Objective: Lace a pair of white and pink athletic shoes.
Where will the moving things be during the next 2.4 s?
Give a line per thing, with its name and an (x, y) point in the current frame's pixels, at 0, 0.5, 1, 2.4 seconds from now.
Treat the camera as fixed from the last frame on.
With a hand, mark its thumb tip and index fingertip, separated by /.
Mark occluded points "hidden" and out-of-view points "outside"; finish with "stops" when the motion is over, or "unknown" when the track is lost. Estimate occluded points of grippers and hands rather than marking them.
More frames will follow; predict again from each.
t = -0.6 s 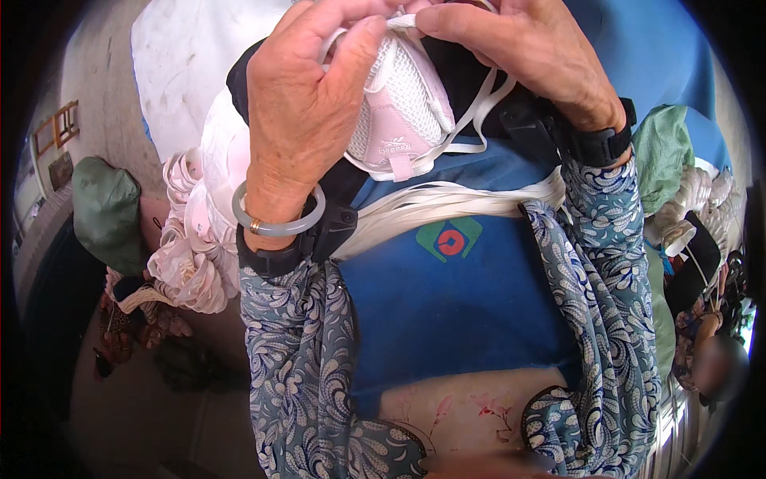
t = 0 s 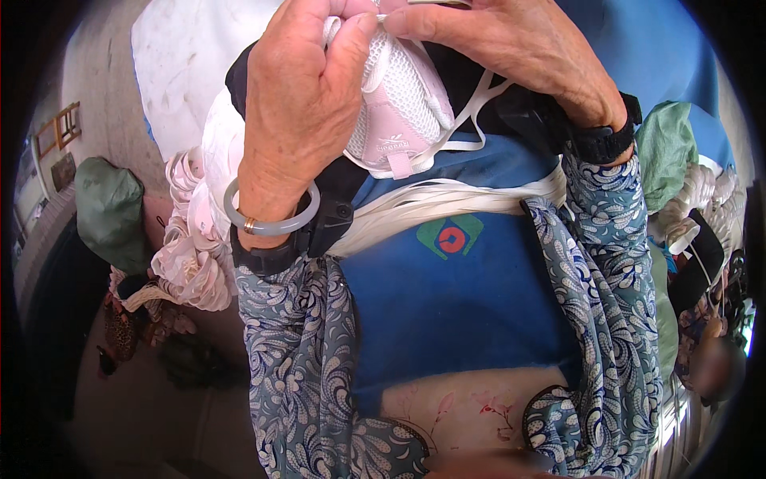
white and pink athletic shoe: (395, 86) (375, 80) (370, 76) (352, 70)
white shoelace: (381, 36) (373, 87) (361, 120) (409, 164)
left hand: (373, 26)/(360, 16) (366, 100)/(348, 100) (350, 152)/(343, 157) (420, 206)/(400, 212)
right hand: (397, 17)/(398, 23) (393, 15)/(410, 38) (380, 21)/(398, 37) (367, 53)/(346, 27)

